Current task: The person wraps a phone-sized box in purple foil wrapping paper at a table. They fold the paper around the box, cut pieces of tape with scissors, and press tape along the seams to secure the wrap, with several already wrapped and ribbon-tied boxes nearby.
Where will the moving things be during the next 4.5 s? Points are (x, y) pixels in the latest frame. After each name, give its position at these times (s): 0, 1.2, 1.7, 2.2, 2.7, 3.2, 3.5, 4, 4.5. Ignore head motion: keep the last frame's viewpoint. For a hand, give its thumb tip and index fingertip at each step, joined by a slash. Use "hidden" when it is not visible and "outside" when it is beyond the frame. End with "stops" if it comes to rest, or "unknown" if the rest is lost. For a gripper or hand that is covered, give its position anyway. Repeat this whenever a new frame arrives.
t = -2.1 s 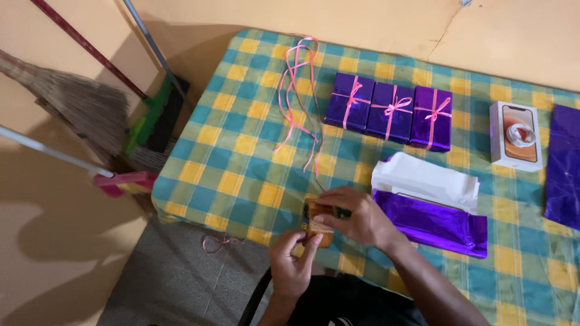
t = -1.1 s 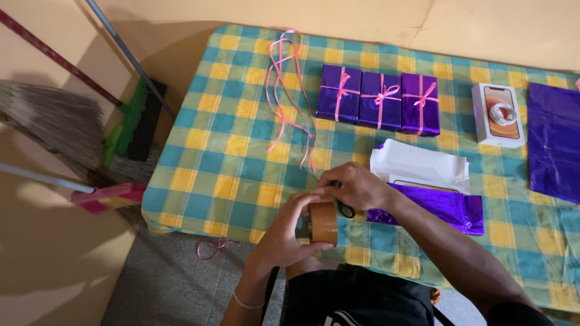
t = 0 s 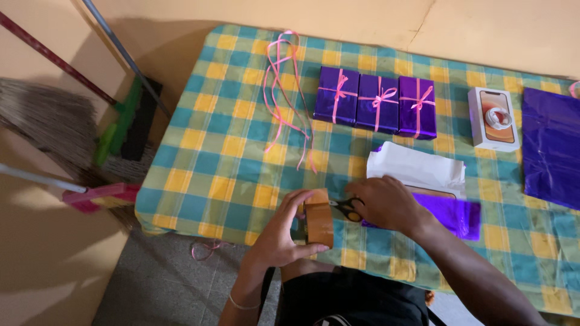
brown tape roll: (318, 224) (314, 226) (315, 226) (314, 226) (314, 227) (313, 226) (313, 226) (312, 224) (273, 202)
black-handled scissors: (343, 207) (361, 198) (345, 200) (344, 199) (346, 197) (329, 195) (333, 203) stops
short strip of brown tape: hidden hidden hidden hidden hidden (316, 191) (314, 188) (311, 178) (438, 152)
left hand: (325, 249)/(314, 191) (323, 251)/(310, 192) (322, 252)/(310, 193) (323, 253)/(310, 193) (322, 253)/(310, 192) (320, 252)/(307, 191) (320, 253)/(306, 188) (318, 251)/(301, 195) (286, 221)/(256, 165)
right hand: (355, 200)/(347, 191) (376, 219)/(361, 200) (362, 218)/(354, 202) (365, 208)/(351, 202) (368, 202)/(353, 195) (343, 212)/(338, 198) (324, 196)/(322, 184) (320, 177)/(318, 179) (439, 155)/(438, 146)

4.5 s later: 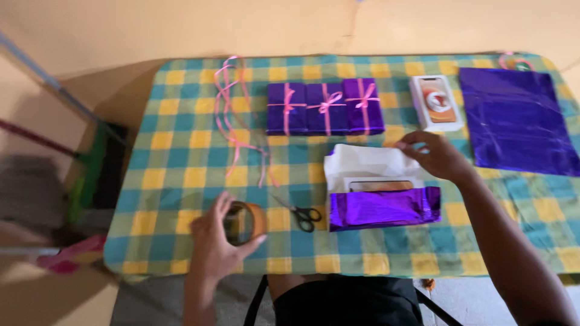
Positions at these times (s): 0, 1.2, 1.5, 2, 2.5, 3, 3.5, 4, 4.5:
short strip of brown tape: (391, 144) (384, 172) (386, 179) (386, 195) (404, 199) hidden hidden hidden hidden
left hand: (262, 239)/(223, 191) (387, 255)/(372, 207) (392, 248)/(371, 200) (394, 248)/(373, 201) (370, 225)/(365, 200) (369, 221)/(362, 206) (366, 208)/(368, 187) (367, 205)/(369, 181) (362, 205)/(371, 186)
right hand: (392, 147)/(391, 138) (373, 175)/(370, 177) (375, 182)/(372, 183) (374, 199)/(371, 195) (387, 206)/(376, 197) (386, 209)/(386, 205) (393, 197)/(395, 195) (387, 208)/(386, 205) (385, 210)/(382, 201)

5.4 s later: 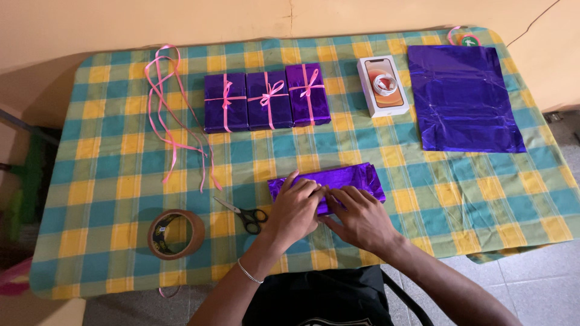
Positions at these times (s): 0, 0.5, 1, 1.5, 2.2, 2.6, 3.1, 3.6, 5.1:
brown tape roll: (177, 234) (177, 234) (177, 234) (186, 227) (213, 242) (214, 247) stops
black-handled scissors: (245, 215) (245, 215) (245, 215) (245, 215) (245, 215) (245, 215) (245, 215) (248, 211) (236, 206)
box in purple foil paper without ribbon: (326, 189) (326, 189) (331, 166) stops
left hand: (316, 212)/(323, 189) (318, 204)/(319, 201) (225, 229)/(215, 220) (206, 234)/(206, 231) (231, 249)/(196, 242) (235, 261)/(202, 226) (235, 266)/(205, 218) (235, 267)/(199, 215) (238, 267)/(206, 216)
right hand: (324, 219)/(329, 199) (336, 213)/(333, 204) (335, 184)/(333, 167) (232, 215)/(226, 199) (206, 225)/(205, 219) (206, 227)/(209, 222) (200, 216)/(204, 215) (267, 221)/(266, 208) (257, 216)/(250, 199)

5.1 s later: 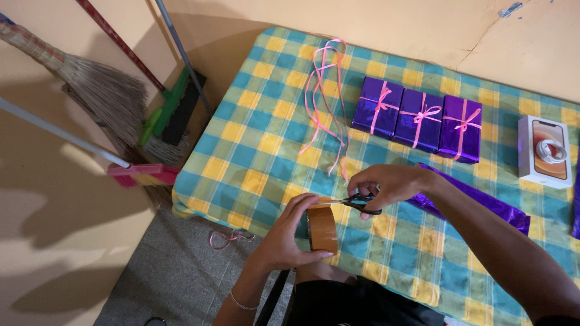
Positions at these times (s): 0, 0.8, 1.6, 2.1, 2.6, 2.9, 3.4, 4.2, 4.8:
brown tape roll: (322, 230) (322, 230) (327, 232) (345, 241) (330, 217) (313, 203) stops
black-handled scissors: (352, 201) (352, 201) (357, 213) stops
box in purple foil paper without ribbon: (471, 199) (471, 199) (471, 199) (471, 199) (471, 199) (471, 199) (466, 210) (466, 215) (464, 216)
short strip of brown tape: hidden hidden (326, 193) (353, 207) (474, 203) (462, 207) (485, 212) hidden hidden
left hand: (329, 256)/(317, 198) (330, 257)/(319, 197) (333, 258)/(319, 196) (343, 265)/(348, 215) (330, 238)/(315, 182) (317, 219)/(320, 162) (433, 213)/(434, 198) (420, 233)/(420, 222) (423, 235)/(419, 224)
right hand: (361, 219)/(353, 200) (361, 213)/(357, 202) (361, 224)/(353, 209) (347, 203)/(345, 202) (459, 203)/(448, 199) (452, 209)/(449, 199) (472, 207)/(462, 196) (442, 222)/(444, 211) (435, 231)/(433, 217)

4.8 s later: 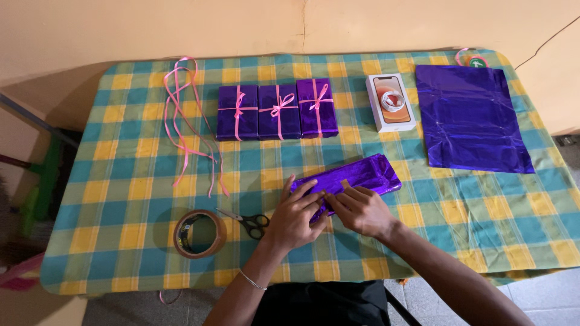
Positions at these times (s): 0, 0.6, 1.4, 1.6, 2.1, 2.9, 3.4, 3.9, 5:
brown tape roll: (199, 234) (199, 234) (199, 234) (204, 234) (219, 257) (226, 260) (223, 258) (218, 262) (213, 260)
black-handled scissors: (247, 222) (247, 222) (247, 222) (247, 222) (247, 222) (247, 222) (247, 222) (247, 222) (263, 216)
left hand: (328, 213)/(323, 204) (327, 211)/(321, 204) (234, 246)/(202, 194) (235, 248)/(208, 204) (255, 277)/(216, 229) (261, 282)/(232, 242) (259, 282)/(234, 243) (244, 273)/(221, 237) (239, 267)/(214, 226)
right hand: (337, 205)/(329, 194) (330, 217)/(327, 200) (296, 247)/(296, 240) (275, 244)/(274, 237) (245, 240)/(235, 221) (236, 227)/(234, 222) (230, 221)/(231, 216) (228, 225)/(229, 220) (277, 225)/(273, 208)

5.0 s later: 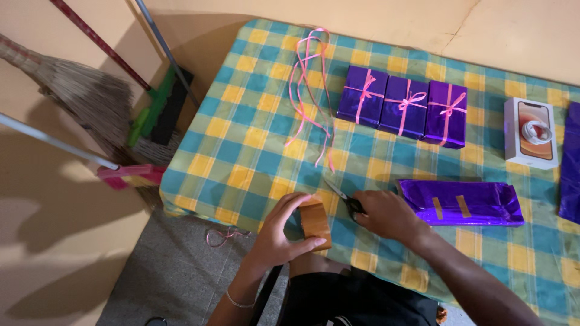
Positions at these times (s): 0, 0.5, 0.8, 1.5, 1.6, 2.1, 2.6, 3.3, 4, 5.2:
brown tape roll: (315, 226) (317, 226) (317, 226) (318, 226) (318, 227) (316, 225) (325, 229) (289, 204) (274, 205) (274, 205)
black-handled scissors: (348, 202) (365, 200) (345, 197) (343, 197) (343, 197) (357, 194) (355, 209) stops
box in purple foil paper without ribbon: (459, 203) (459, 203) (459, 203) (459, 203) (459, 203) (459, 203) (459, 203) (452, 205) (452, 198) (446, 198)
short strip of brown tape: hidden hidden hidden hidden hidden (315, 186) (326, 198) (485, 196) hidden hidden
left hand: (321, 241)/(309, 195) (324, 244)/(313, 195) (324, 244)/(315, 195) (325, 245)/(314, 196) (326, 245)/(315, 196) (325, 243)/(310, 187) (330, 252)/(324, 200) (300, 220)/(287, 157) (456, 232)/(458, 201) (441, 231)/(449, 206)
right hand: (356, 215)/(354, 198) (379, 214)/(363, 197) (362, 216)/(348, 197) (358, 211)/(349, 199) (357, 208)/(349, 199) (363, 210)/(353, 190) (327, 197)/(321, 194) (494, 201)/(498, 194) (494, 203)/(490, 192) (464, 221)/(461, 212)

